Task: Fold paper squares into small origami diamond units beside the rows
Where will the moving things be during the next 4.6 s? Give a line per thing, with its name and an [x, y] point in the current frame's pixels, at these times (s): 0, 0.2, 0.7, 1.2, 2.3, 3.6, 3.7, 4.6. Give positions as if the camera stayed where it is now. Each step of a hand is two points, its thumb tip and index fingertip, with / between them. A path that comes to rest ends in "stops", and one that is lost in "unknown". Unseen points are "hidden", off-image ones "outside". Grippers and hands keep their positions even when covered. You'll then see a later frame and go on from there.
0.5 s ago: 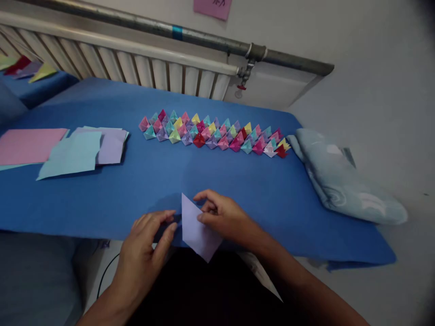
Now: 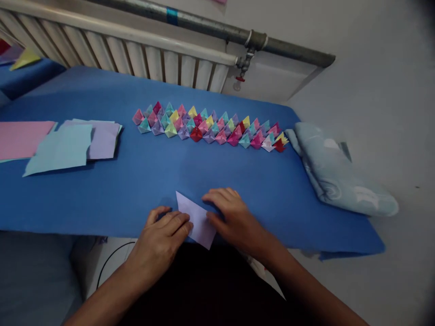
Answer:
lavender origami paper: [196, 222] [195, 221] [194, 215] [194, 212] [192, 210] [188, 226] [188, 232] [185, 257]
left hand: [184, 228]/[194, 226] [191, 236]/[195, 224] [191, 231]/[194, 228] [191, 224]/[192, 227] [194, 235]/[208, 225] [176, 246]/[176, 254] [178, 247]/[178, 250] [176, 260]/[177, 257]
right hand: [212, 213]/[199, 202] [216, 246]/[203, 228] [219, 223]/[212, 222] [217, 217]/[217, 220] [219, 216]/[216, 214] [208, 244]/[202, 240] [209, 247]/[202, 246] [225, 264]/[215, 259]

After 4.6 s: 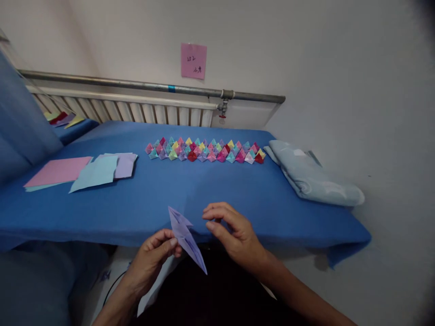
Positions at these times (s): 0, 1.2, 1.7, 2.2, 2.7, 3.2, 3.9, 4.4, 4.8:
lavender origami paper: [186, 238] [192, 225] [193, 225] [193, 225] [193, 227] [191, 224] [190, 237] stops
left hand: [179, 238]/[180, 240] [194, 222]/[186, 206] [187, 223]/[187, 204] [185, 228]/[189, 208] [186, 220]/[188, 210] [183, 221]/[185, 207] [190, 231]/[188, 213] [184, 230]/[189, 239] [188, 229]/[189, 237]
right hand: [210, 223]/[203, 220] [199, 220]/[186, 210] [203, 216]/[192, 196] [201, 220]/[191, 215] [208, 221]/[193, 215] [205, 223]/[189, 212] [195, 227]/[190, 218] [196, 224]/[194, 229] [195, 221]/[196, 227]

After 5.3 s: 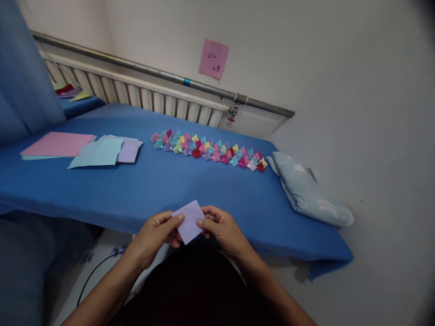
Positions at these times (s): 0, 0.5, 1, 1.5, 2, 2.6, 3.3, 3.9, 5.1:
lavender origami paper: [190, 222] [194, 209] [197, 210] [196, 210] stops
left hand: [187, 215]/[186, 227] [181, 208]/[178, 216] [185, 213]/[195, 213] [185, 216]/[196, 214] [188, 218]/[193, 213] [189, 215]/[192, 207] [185, 204]/[183, 207] [183, 203]/[181, 207] [176, 213]/[190, 209]
right hand: [196, 220]/[194, 213] [203, 207]/[199, 198] [209, 207]/[204, 201] [203, 213]/[197, 207] [201, 218]/[196, 211] [203, 211]/[198, 211] [204, 206]/[205, 209] [204, 205]/[207, 210] [196, 221]/[192, 208]

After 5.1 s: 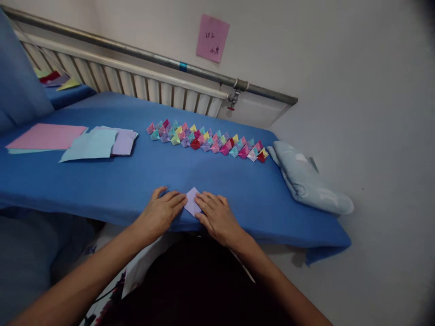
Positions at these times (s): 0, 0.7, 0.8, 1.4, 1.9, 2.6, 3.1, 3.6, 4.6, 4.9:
left hand: [175, 206]/[190, 201] [179, 206]/[187, 203] [181, 207]/[188, 204] [184, 203]/[186, 202] [185, 198]/[183, 199] [186, 195]/[181, 199] [186, 195]/[180, 199] [183, 198]/[188, 196] [190, 199]/[194, 203] [193, 198]/[200, 195]
right hand: [196, 213]/[191, 200] [196, 210]/[190, 202] [195, 209]/[190, 202] [195, 202]/[191, 202] [194, 199]/[193, 201] [195, 198]/[195, 200] [195, 202]/[190, 198] [195, 205]/[190, 196] [212, 195]/[202, 185] [217, 195]/[209, 188]

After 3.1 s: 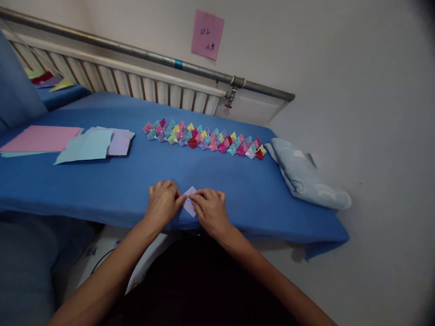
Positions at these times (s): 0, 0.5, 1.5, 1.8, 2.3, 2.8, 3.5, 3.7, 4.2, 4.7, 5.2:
lavender origami paper: [190, 201] [190, 200] [195, 200] [193, 202] [192, 190] [199, 191] [197, 204] [198, 203] stops
left hand: [184, 195]/[178, 198] [181, 198]/[186, 195] [188, 199]/[193, 202] [191, 197]/[198, 194] [193, 189]/[182, 192] [196, 192]/[196, 189] [189, 209]/[194, 205] [189, 207]/[193, 205] [190, 198]/[186, 202] stops
right hand: [193, 201]/[188, 197] [193, 204]/[188, 195] [211, 194]/[200, 184] [215, 193]/[207, 187] [210, 192]/[208, 186] [202, 195]/[198, 192] [204, 211]/[199, 204] [207, 209]/[203, 207] [206, 201]/[207, 206] stops

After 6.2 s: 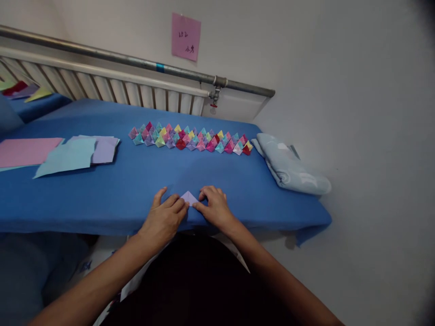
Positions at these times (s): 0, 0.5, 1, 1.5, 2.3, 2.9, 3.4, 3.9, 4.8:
lavender origami paper: [189, 198] [186, 198] [181, 201] [180, 202] [189, 200] [193, 199] [190, 185] stops
left hand: [178, 210]/[191, 206] [178, 211]/[190, 205] [172, 213]/[186, 204] [158, 216]/[174, 204] [182, 205]/[186, 205] [187, 201]/[185, 202] [182, 190]/[184, 193] [188, 188]/[192, 181] [187, 184]/[189, 186]
right hand: [194, 203]/[200, 201] [195, 198]/[190, 197] [185, 199]/[180, 202] [185, 200]/[181, 202] [203, 202]/[199, 196] [210, 201]/[205, 197] [198, 196]/[199, 195] [194, 188]/[194, 183] [195, 185]/[191, 186]

